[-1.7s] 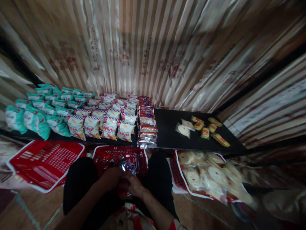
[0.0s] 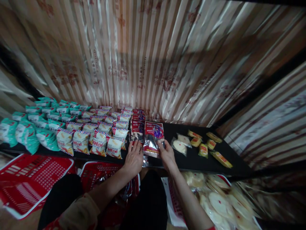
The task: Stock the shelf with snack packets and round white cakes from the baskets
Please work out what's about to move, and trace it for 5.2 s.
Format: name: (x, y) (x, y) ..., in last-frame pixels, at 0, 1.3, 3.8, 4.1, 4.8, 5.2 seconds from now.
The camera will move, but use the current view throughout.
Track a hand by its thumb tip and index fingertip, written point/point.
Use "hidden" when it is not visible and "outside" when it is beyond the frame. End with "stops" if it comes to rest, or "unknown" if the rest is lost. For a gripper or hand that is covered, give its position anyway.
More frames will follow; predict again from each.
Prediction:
red and silver snack packet: (153, 139) (138, 125) (138, 122) stops
red and silver snack packet: hidden hidden (113, 194) (111, 195) (104, 207) (117, 194)
left hand: (143, 157)/(143, 149) (142, 153)/(144, 147) (109, 199)/(108, 195) (106, 196)/(108, 193) (109, 189)/(112, 196) (105, 165)/(109, 161)
right hand: (159, 141)/(157, 140) (138, 124)/(143, 122) (111, 208)/(107, 210) (114, 204)/(109, 190) (108, 211)/(111, 201) (126, 198)/(125, 193)

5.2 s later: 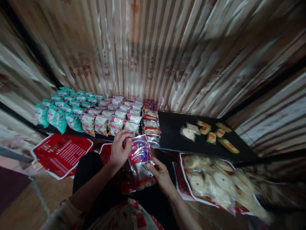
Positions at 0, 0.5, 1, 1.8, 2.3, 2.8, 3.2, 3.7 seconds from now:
red and silver snack packet: (141, 161) (150, 159) (159, 151) (164, 110) (155, 106) (151, 105) stops
left hand: (130, 139)/(133, 137) (145, 157)/(136, 141) (154, 146)/(148, 134) (159, 125)/(164, 115) (156, 114)/(156, 107) (153, 113)/(154, 108) (151, 111)/(151, 108) (153, 110)/(152, 107)
right hand: (147, 165)/(145, 163) (157, 162)/(154, 156) (165, 152)/(161, 146) (166, 108)/(165, 108) (158, 104)/(158, 102) (154, 105)/(152, 105) stops

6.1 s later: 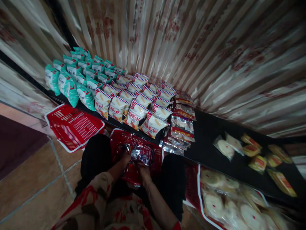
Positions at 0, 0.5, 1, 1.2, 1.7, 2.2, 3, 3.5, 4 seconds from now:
red and silver snack packet: (136, 160) (138, 159) (137, 160) (136, 160) (135, 175) (152, 182) (194, 149) (188, 135) (186, 131)
right hand: (136, 165)/(137, 164) (138, 163)/(140, 163) (140, 161)/(141, 162) (139, 159)/(141, 163) (141, 166)/(145, 164) (166, 186)/(160, 173) (220, 165)/(210, 150) (207, 142)/(201, 135) unknown

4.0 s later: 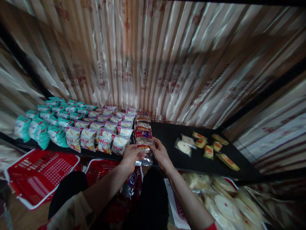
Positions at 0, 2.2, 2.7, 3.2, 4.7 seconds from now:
red and silver snack packet: hidden (113, 185) (111, 185) (108, 188) (158, 162)
left hand: (141, 148)/(140, 146) (108, 187)/(108, 188) (110, 196)/(109, 193) (101, 192)/(102, 193) (150, 173)/(153, 159)

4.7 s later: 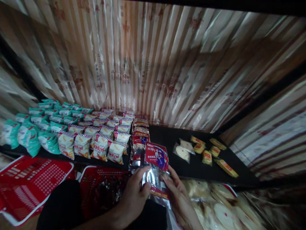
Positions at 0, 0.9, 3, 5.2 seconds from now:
red and silver snack packet: (156, 172) (153, 171) (142, 152) (144, 154)
left hand: (148, 185)/(151, 169) (148, 194)/(143, 177) (134, 167)/(135, 161) (111, 195)/(112, 199)
right hand: (164, 176)/(164, 163) (159, 170)/(162, 160) (151, 155)/(150, 151) (120, 193)/(122, 191)

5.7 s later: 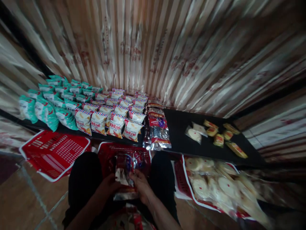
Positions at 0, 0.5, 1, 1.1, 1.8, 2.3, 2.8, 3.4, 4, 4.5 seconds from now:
red and silver snack packet: (125, 176) (138, 160) (176, 111) (171, 109) (161, 106) (161, 108) (160, 106) (156, 104) stops
left hand: (123, 181)/(124, 178) (137, 177)/(139, 167) (164, 122)/(166, 116) (160, 115)/(163, 111) (158, 109)/(159, 107) (158, 111)/(159, 108) (162, 112)/(160, 108) (169, 126)/(161, 117) (167, 131)/(160, 119) (167, 131)/(160, 120)
right hand: (130, 172)/(130, 171) (153, 172)/(151, 153) (182, 116)/(182, 113) (177, 112)/(177, 109) (164, 111)/(163, 107) (166, 114)/(165, 111) (162, 105)/(159, 102) (151, 107)/(152, 102) unknown

